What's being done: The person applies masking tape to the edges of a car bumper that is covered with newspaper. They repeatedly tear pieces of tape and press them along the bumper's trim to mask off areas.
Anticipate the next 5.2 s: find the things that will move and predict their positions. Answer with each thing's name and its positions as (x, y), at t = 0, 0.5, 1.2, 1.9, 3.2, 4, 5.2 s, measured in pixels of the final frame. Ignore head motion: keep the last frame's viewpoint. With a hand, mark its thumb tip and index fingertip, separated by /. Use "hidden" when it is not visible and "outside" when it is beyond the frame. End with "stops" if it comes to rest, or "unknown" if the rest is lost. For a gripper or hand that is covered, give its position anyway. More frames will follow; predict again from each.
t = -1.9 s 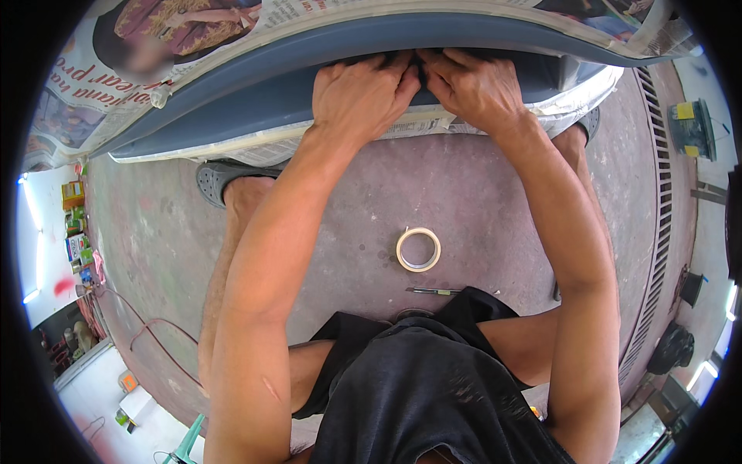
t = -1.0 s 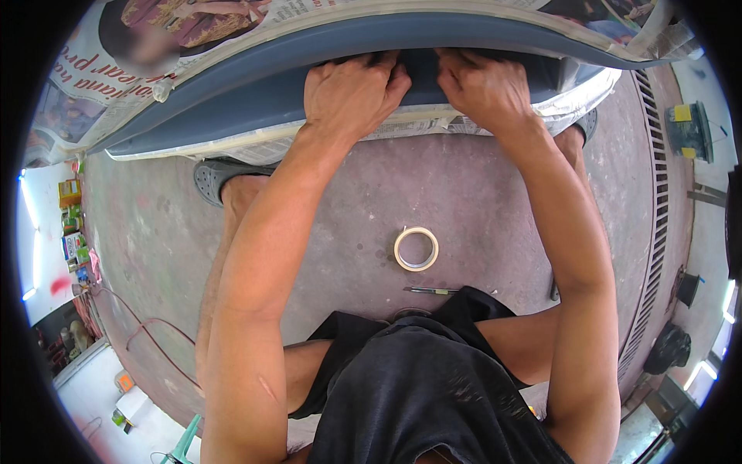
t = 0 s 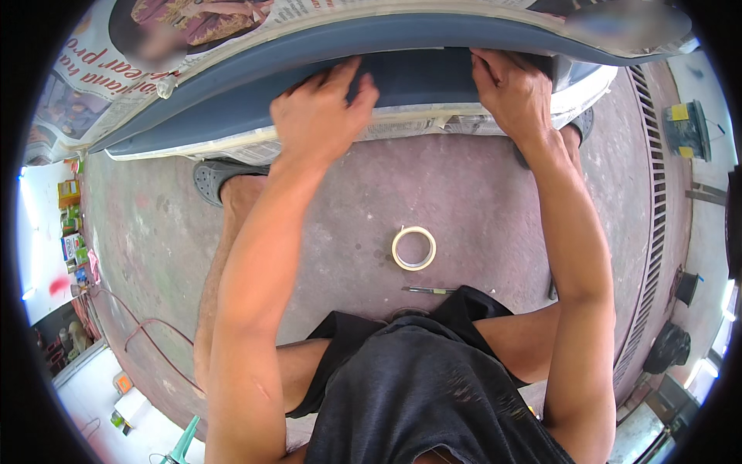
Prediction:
putty knife with black handle: (553, 290) (553, 290) (553, 290) (553, 290) (471, 68) (470, 65) (475, 70)
left hand: (363, 76)/(355, 57) (234, 196)/(225, 202) (254, 195)/(227, 200) (253, 179)/(228, 167) (265, 212)/(219, 207) stops
right hand: (478, 58)/(474, 49) (442, 218)/(442, 210) (436, 294)/(430, 281) (559, 273)/(572, 265) (516, 94)/(477, 61) (520, 91)/(484, 57) (524, 99)/(488, 63)

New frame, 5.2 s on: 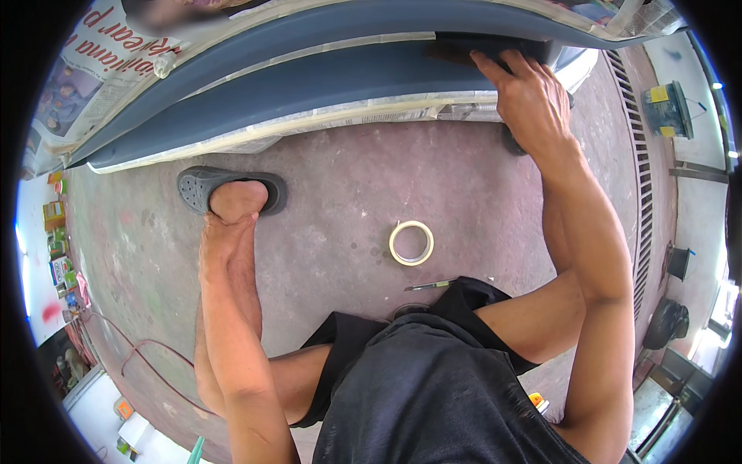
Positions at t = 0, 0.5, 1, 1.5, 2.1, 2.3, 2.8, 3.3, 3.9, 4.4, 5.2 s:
putty knife with black handle: (468, 56) (501, 85) (550, 164) (548, 167) (545, 170) (535, 173) (533, 176) (529, 174) (521, 189) (463, 221) (475, 215)
left hand: (254, 215)/(208, 214) (246, 171)/(219, 172) (397, 34)/(389, 21) (409, 35)/(404, 24) (395, 27)/(390, 16) (395, 29)/(392, 17) (400, 28)/(395, 21) (411, 29)/(408, 20) (268, 116)/(254, 110) (217, 209)/(205, 230) (226, 217)/(207, 235)
right hand: (514, 84)/(478, 50) (539, 116)/(509, 82) (565, 179)/(551, 163) (562, 179)/(552, 165) (553, 181)/(548, 166) (548, 178)/(542, 163) (547, 183)/(541, 167) (548, 185)/(540, 168) (534, 193)/(524, 179) (481, 209)/(475, 201) (468, 95)/(456, 76)

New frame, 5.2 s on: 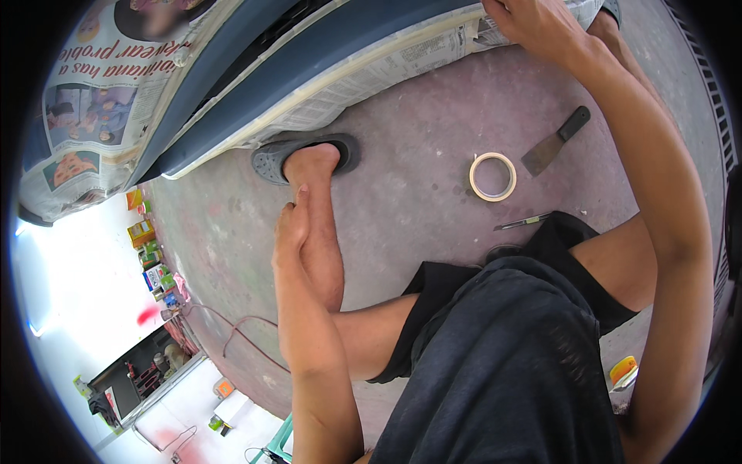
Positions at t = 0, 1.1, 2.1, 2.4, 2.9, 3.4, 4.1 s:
masking tape roll: (493, 176) (493, 176) (493, 176) (493, 176) (493, 176) (484, 155) (476, 142)
left hand: (303, 186)/(291, 208) (306, 187)/(293, 209) (317, 191)/(293, 207) (323, 191)/(294, 201) (440, 171)/(432, 159) (424, 155)/(422, 146) (443, 154)/(442, 150)
right hand: (496, 8)/outside outside (628, 72)/(630, 67) (625, 68)/(625, 62) (559, 122)/(556, 111) (488, 177)/(487, 159) (505, 176)/(486, 159)

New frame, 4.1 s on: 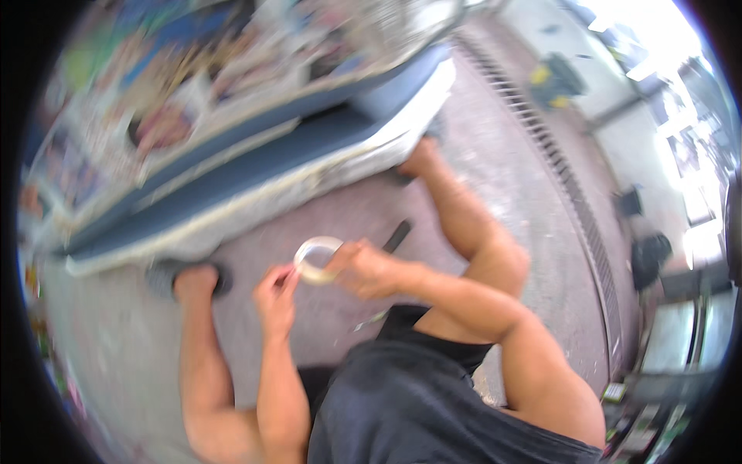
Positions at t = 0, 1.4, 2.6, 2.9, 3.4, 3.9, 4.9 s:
masking tape roll: (319, 260) (328, 265) (340, 266) (339, 278) (338, 284) stops
short strip of masking tape: hidden (295, 275) (258, 283) (239, 258) (277, 252) (277, 251) (300, 173)
left hand: (296, 271)/(295, 269) (303, 266)/(286, 278) (267, 275)/(252, 283) (242, 264)/(226, 264) (275, 274)/(263, 267) (273, 266)/(261, 259) (285, 185)/(280, 179)
right hand: (343, 281)/(327, 272) (332, 274)/(312, 226) (324, 280)/(332, 277) (328, 292)/(314, 275) (293, 237)/(285, 228) (301, 240)/(302, 234) (327, 165)/(326, 162)

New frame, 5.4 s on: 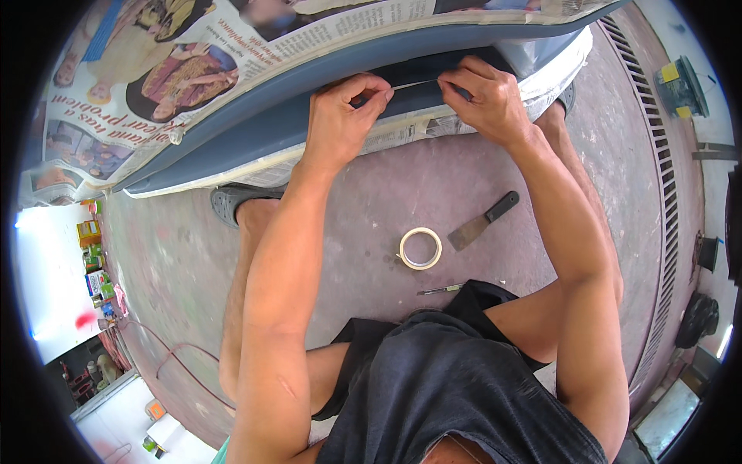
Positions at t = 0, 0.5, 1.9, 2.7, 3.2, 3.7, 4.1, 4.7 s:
left hand: (388, 94)/(385, 87) (388, 74)/(394, 65) (397, 73)/(394, 57) (396, 75)/(397, 66) (396, 73)/(394, 64) (398, 72)/(396, 64) (399, 72)/(401, 62) (404, 72)/(405, 60)
right hand: (447, 85)/(445, 79) (448, 70)/(445, 67) (456, 73)/(445, 61) (459, 75)/(447, 64) (456, 73)/(446, 61) (457, 72)/(446, 61) (459, 71)/(448, 60) (464, 67)/(453, 50)

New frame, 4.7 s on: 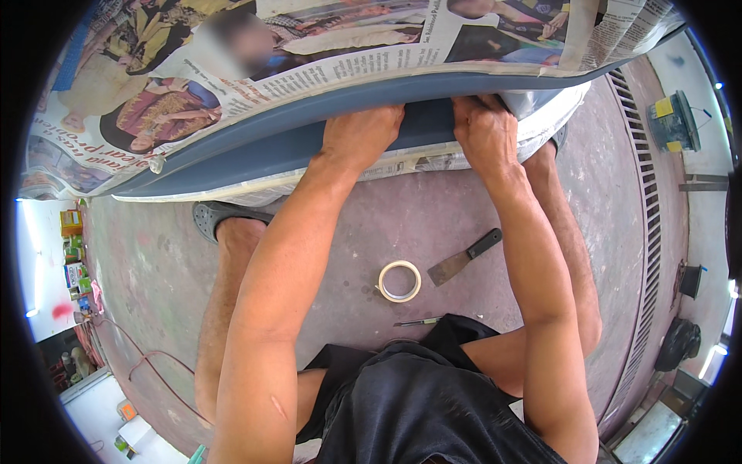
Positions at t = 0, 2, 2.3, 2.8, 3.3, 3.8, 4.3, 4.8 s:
left hand: (399, 105)/(401, 92) (400, 103)/(395, 86) (397, 99)/(397, 80) (397, 92)/(395, 75) (350, 116)/(343, 109) (392, 133)/(398, 112) (397, 122)/(403, 95) (298, 150)/(301, 116)
right hand: (461, 104)/(452, 85) (453, 95)/(454, 85) (455, 90)/(456, 80) (456, 86)/(459, 83) (469, 115)/(458, 96) (432, 120)/(418, 95) (435, 121)/(417, 88) (481, 121)/(473, 95)

